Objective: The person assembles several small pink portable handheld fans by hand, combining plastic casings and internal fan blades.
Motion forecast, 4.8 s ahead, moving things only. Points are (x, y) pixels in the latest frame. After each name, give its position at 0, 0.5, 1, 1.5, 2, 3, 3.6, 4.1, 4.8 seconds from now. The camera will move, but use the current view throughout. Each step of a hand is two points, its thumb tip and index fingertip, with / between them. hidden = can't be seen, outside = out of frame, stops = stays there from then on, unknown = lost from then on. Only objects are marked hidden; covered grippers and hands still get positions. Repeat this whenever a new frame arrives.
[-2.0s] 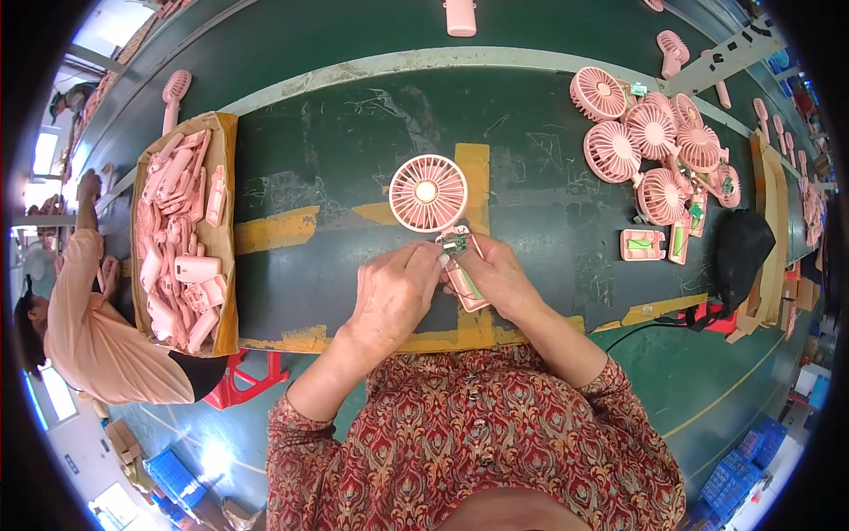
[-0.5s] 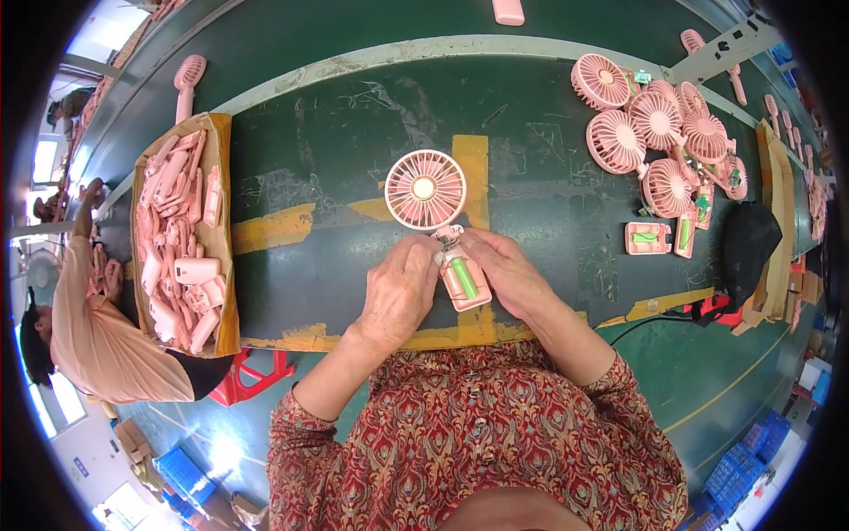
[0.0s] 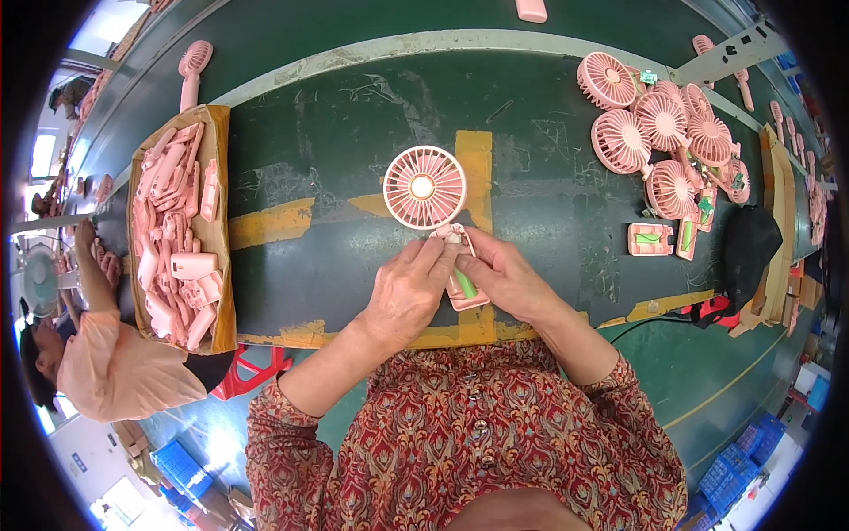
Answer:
pink handheld fan: (436, 214) (434, 219) (424, 215) (393, 229) (408, 216) (457, 192) (442, 196) (427, 208) (506, 173)
pink handle cover: (210, 190) (210, 190) (210, 190) (210, 190) (203, 184) (432, 258) (435, 259) (441, 260) (476, 243)
left hand: (438, 275)/(453, 242) (429, 266)/(419, 237) (444, 263)/(439, 254) (339, 213)/(333, 197) (208, 181)/(205, 177) (438, 288)/(405, 237) (444, 289)/(406, 240) (455, 293)/(419, 242) (474, 273)/(459, 261)
right hand: (457, 255)/(441, 238) (458, 228)/(440, 236) (462, 225)/(441, 231) (462, 246)/(448, 229) (455, 241)/(439, 225) (447, 245)/(431, 220) (447, 277)/(421, 226) (442, 248)/(430, 229) (476, 232)/(463, 204)

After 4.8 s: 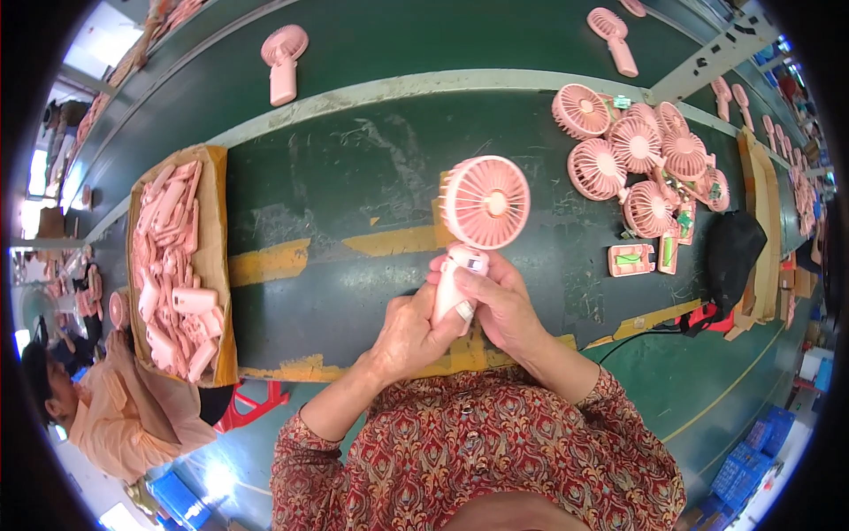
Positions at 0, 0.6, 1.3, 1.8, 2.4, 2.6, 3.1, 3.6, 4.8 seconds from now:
pink handheld fan: (475, 232) (375, 11) (433, 34) stops
pink round fan head: (597, 169) (588, 165) (412, 237) (391, 283) (442, 284) (389, 264) (391, 264) (400, 263) (421, 223)
pink handle casing with green battery: (631, 259) (631, 259) (513, 248) (503, 238) (529, 249) (545, 249) (471, 312) (466, 315) (460, 296)
pink handle cover: (459, 284) (365, 31) (417, 50) stops
left hand: (462, 307)/(448, 297) (376, 53)/(355, 36) (418, 252)/(405, 209) (349, 306)/(369, 270) (433, 306)/(426, 246) (388, 290)/(377, 250) (378, 258)/(376, 206) (396, 257)/(385, 213) (439, 306)/(435, 285)
right hand: (462, 270)/(450, 244) (576, 184)/(613, 141) (516, 243)/(527, 194) (504, 259)/(511, 237) (509, 263)/(505, 242) (528, 257)/(522, 241) (436, 329)/(447, 330) (437, 317)/(436, 316) (447, 263)/(434, 275)

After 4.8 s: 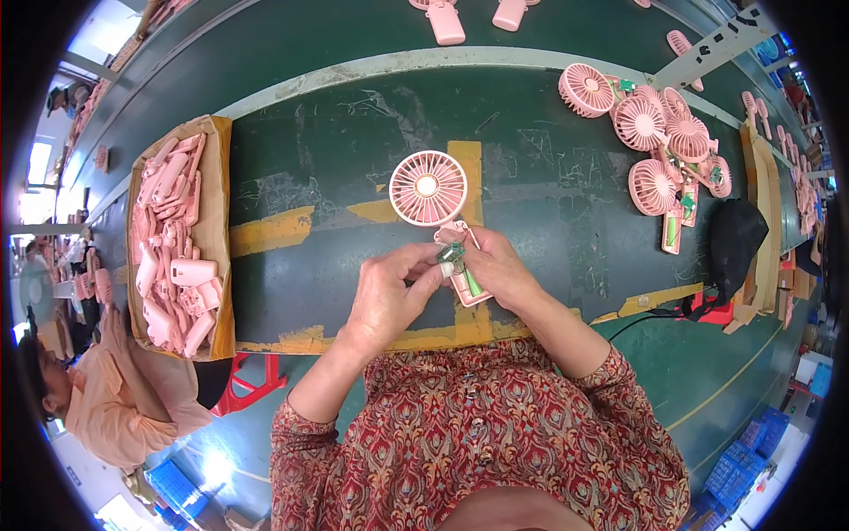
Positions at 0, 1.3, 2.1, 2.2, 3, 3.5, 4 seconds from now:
left hand: (444, 272)/(440, 250) (433, 250)/(431, 246) (433, 262)/(448, 232) (430, 266)/(449, 233) (436, 277)/(451, 241) (435, 268)/(450, 236) (451, 250)/(451, 243)
right hand: (452, 230)/(439, 244) (468, 227)/(445, 235) (469, 229)/(446, 239) (467, 234)/(444, 240) (455, 258)/(440, 243) stops

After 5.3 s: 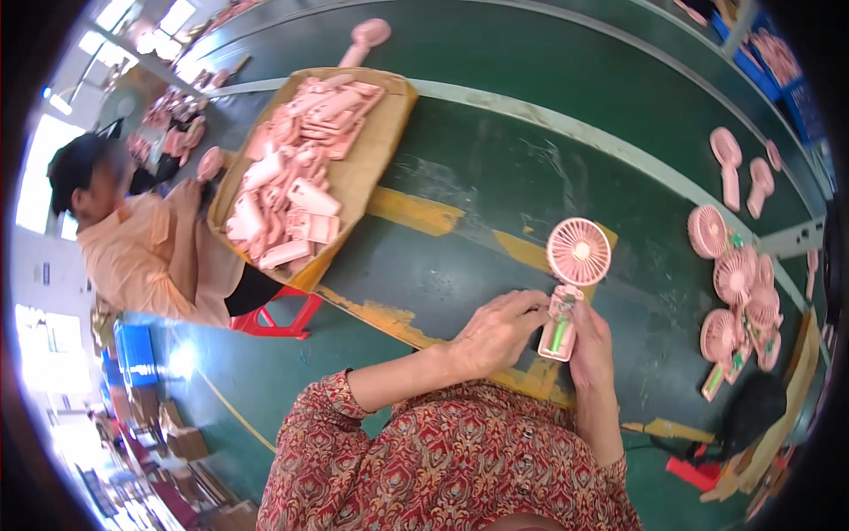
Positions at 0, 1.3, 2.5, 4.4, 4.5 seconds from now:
pink handle cover: hidden hidden (352, 113) (538, 312) (537, 312)
left hand: (527, 323)/(545, 310) (341, 137)/(320, 136) (368, 141)/(354, 130) (529, 342)/(528, 287) (529, 343)/(528, 287)
right hand: (581, 301)/(562, 293) (583, 301)/(562, 295) (567, 306)/(558, 290) (555, 308)/(548, 283) (555, 310)/(547, 282)

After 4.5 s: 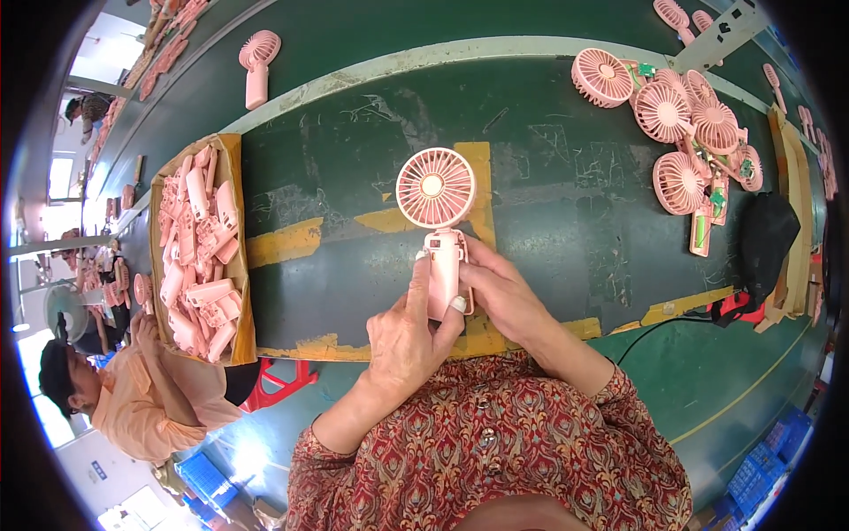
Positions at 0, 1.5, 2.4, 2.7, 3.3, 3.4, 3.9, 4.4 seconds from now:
pink round fan head: (435, 187) (242, 331) outside outside outside outside outside outside
pink handle casing with green battery: (458, 276) (294, 383) (396, 74) (471, 67) (525, 46) (530, 45) outside outside
pink round fan head: (602, 77) (602, 77) (602, 77) (602, 77) (602, 77) (602, 77) (594, 77) (484, 177)
pink handle cover: (442, 275) (298, 383) (397, 70) (466, 62) (524, 42) (528, 41) outside outside
left hand: (452, 309)/(418, 257) (457, 328)/(440, 295) (420, 90)/(438, 94) (486, 111)/(495, 108) (515, 115)/(520, 110) (515, 109)/(520, 106) (446, 18)/outside (488, 187)/(471, 152)
right hand: (457, 264)/(440, 238) (442, 297)/(439, 246) (581, 86)/(583, 74) (500, 79)/(482, 73) (523, 85)/(513, 73) (521, 82)/(512, 71) (578, 105)/(605, 57) (478, 218)/(498, 140)

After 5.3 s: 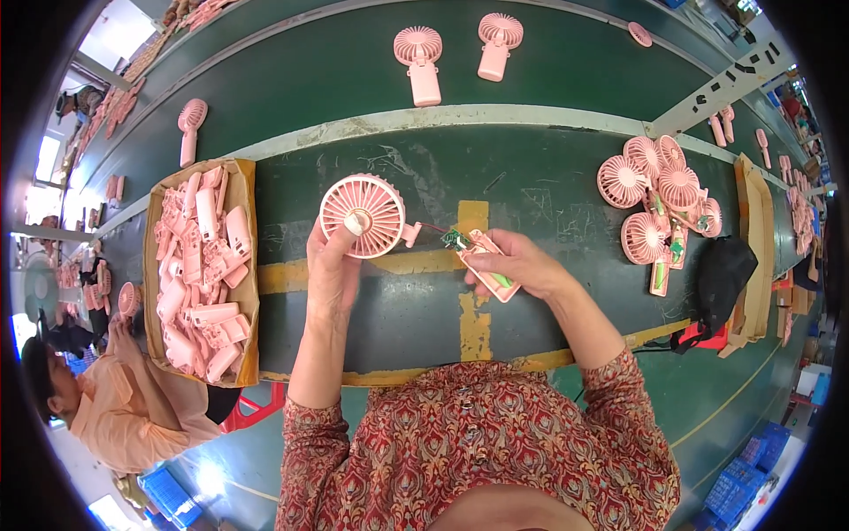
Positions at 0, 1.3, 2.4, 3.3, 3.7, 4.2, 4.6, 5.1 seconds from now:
pink round fan head: (362, 216) (443, 222) stops
pink handle casing with green battery: (490, 264) (471, 294) (466, 289) (462, 292) (463, 293) (463, 295) (462, 295) (467, 289)
left hand: (356, 219)/(355, 195) (434, 260)/(418, 223) (441, 277)/(437, 272) (441, 278)/(442, 271) (442, 285)/(453, 266) (447, 297)/(456, 268) (447, 297)/(453, 280) (434, 275)/(441, 257)
right hand: (471, 257)/(471, 256) (460, 265)/(450, 279) (477, 250)/(452, 258) (471, 256)/(449, 265) (471, 257)/(449, 267) (461, 282)/(446, 269) (459, 281)/(447, 264) (462, 258)/(448, 268)

